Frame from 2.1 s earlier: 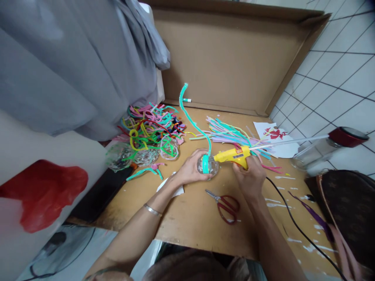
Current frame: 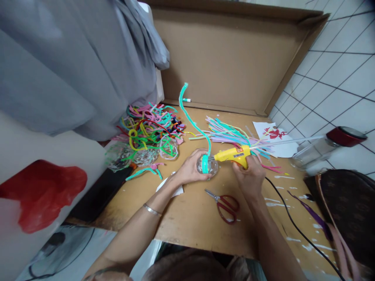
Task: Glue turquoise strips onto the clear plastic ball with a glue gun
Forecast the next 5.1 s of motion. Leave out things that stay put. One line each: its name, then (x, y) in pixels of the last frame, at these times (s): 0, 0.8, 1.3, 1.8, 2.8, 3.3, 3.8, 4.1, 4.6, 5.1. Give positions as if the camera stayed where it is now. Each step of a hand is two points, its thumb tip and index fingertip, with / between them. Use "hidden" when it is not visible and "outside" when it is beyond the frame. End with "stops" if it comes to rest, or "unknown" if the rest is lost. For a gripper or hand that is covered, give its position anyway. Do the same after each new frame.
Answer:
yellow glue gun: (236, 154) (246, 152) (240, 160) (242, 163) stops
long turquoise pipe cleaner: (190, 120) (191, 120) (192, 122) (196, 123) (251, 156) (243, 202) (199, 215) (210, 218) stops
right hand: (237, 161)/(241, 166) (239, 156)/(244, 161) (237, 163)/(248, 163) (210, 157)/(209, 156) (216, 160)/(218, 161) (214, 166)/(214, 165) (215, 170)/(209, 170) (213, 174)/(208, 175) stops

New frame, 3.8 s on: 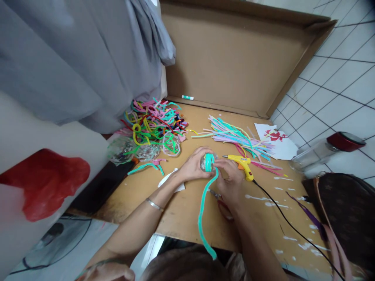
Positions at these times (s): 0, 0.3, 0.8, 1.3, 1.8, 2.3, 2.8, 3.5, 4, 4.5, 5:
long turquoise pipe cleaner: (201, 211) (212, 214) (213, 215) (213, 215) (213, 213) (213, 212) (216, 212) (202, 201) (199, 198) (187, 153) (187, 148)
left hand: (212, 174)/(214, 154) (212, 175)/(214, 154) (212, 175)/(214, 155) (212, 176)/(214, 155) (211, 174)/(214, 155) (215, 175)/(217, 155) (216, 175)/(216, 159) (215, 175)/(216, 157) (213, 173)/(214, 155) (210, 169)/(208, 150) (211, 171)/(209, 152)
right hand: (218, 168)/(212, 168) (216, 172)/(211, 172) (218, 173)/(212, 173) (218, 172)/(211, 173) (218, 172)/(212, 173) (219, 170)/(213, 172) (218, 169)/(212, 171) (219, 165)/(217, 165) (218, 166)/(215, 166) (241, 159)/(247, 161) (238, 164)/(248, 165)

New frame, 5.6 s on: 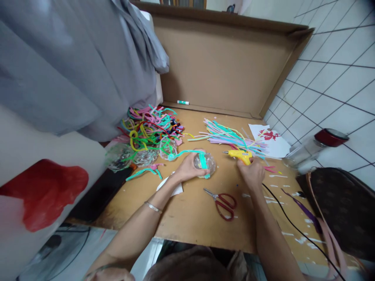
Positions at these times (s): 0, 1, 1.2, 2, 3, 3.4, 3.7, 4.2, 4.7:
yellow glue gun: (242, 155) (233, 155) (232, 155) (233, 155) (232, 155) (233, 154) (233, 154) (231, 155) (234, 154)
long turquoise pipe cleaner: (185, 151) (181, 144) stops
right hand: (240, 160)/(248, 159) (231, 161)/(236, 163) stops

